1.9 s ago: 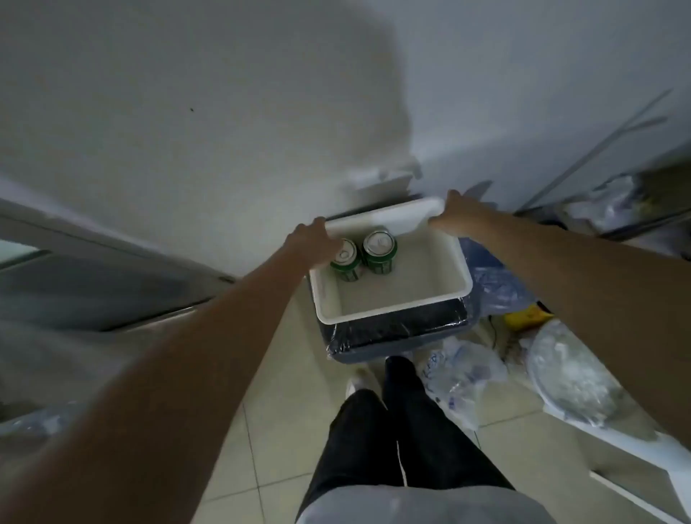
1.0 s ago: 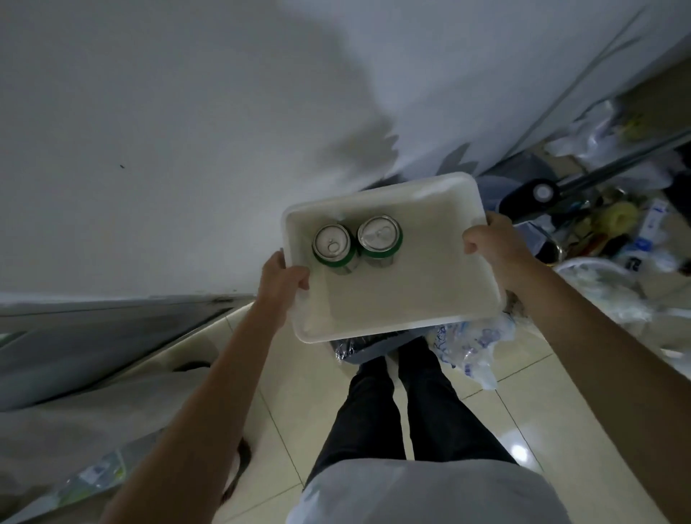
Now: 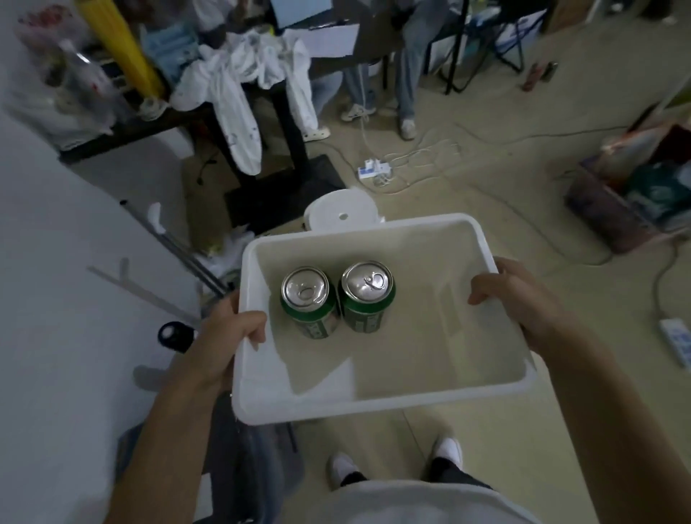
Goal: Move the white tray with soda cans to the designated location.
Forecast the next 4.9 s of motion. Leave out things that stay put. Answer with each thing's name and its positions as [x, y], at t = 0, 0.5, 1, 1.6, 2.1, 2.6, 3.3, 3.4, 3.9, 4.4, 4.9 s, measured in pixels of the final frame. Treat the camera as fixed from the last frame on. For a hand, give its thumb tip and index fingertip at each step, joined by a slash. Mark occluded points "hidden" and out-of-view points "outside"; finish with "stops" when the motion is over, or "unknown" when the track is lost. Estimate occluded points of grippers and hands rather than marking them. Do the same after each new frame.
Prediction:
white plastic tray: [380, 320] [590, 193] [618, 45] outside outside outside outside outside outside outside outside
green soda can: [310, 301] [553, 156] [591, 8] outside outside outside outside outside outside outside outside
green soda can: [367, 295] [597, 168] [624, 17] outside outside outside outside outside outside outside outside
left hand: [258, 339]/[266, 323] [484, 180]/[488, 173] [541, 35]/[545, 35] outside outside outside outside outside outside outside outside
right hand: [472, 301]/[457, 291] [682, 198]/[675, 191] [690, 45]/[679, 48] outside outside outside outside outside outside outside outside

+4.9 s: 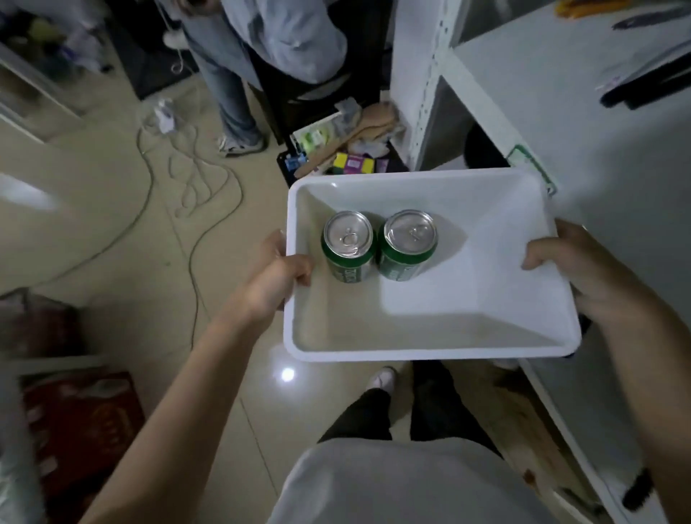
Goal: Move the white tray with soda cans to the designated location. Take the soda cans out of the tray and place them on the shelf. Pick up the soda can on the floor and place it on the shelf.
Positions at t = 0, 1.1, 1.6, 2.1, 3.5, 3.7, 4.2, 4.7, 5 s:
white plastic tray: [430, 266] [395, 233] stops
green soda can: [349, 245] [360, 236] [359, 232] [368, 234] outside outside outside outside outside
green soda can: [407, 244] [385, 226] [384, 230] [393, 221] outside outside outside outside outside
left hand: [304, 280]/[309, 254] [357, 252]/[345, 246] [365, 244]/[359, 219] [376, 243]/[366, 217] outside outside outside [573, 146]/[589, 61] [206, 287]/[169, 217]
right hand: [519, 262]/[501, 244] [425, 211]/[431, 202] [379, 242]/[384, 213] [384, 231]/[394, 206] outside outside outside outside [324, 244]/[312, 228]

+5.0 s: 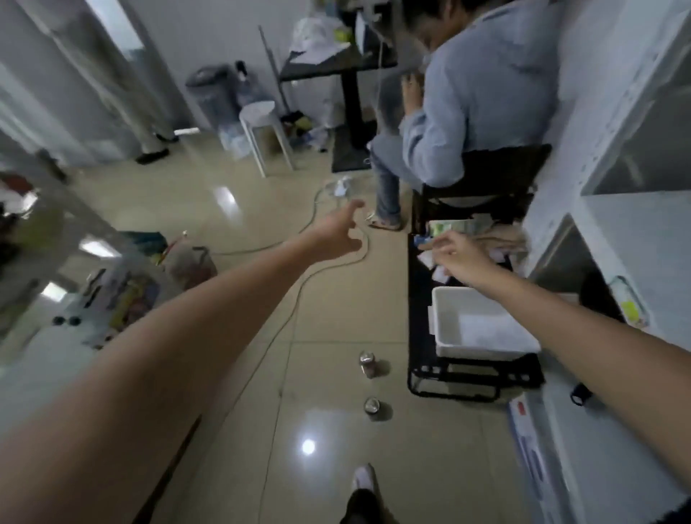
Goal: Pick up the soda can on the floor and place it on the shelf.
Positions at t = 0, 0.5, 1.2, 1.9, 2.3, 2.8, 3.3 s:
green soda can: [373, 408] [373, 408] [376, 406] [326, 291] [588, 249] outside outside
red soda can: [368, 364] [368, 364] [363, 360] [374, 270] outside outside outside
left hand: [358, 245]/[360, 206] [315, 360]/[314, 336] [371, 415]/[378, 395] [317, 304]/[346, 272] [568, 264]/[641, 220] outside outside
right hand: [431, 257]/[428, 247] [352, 332]/[352, 323] [359, 366]/[362, 347] [356, 274]/[378, 238] outside unknown

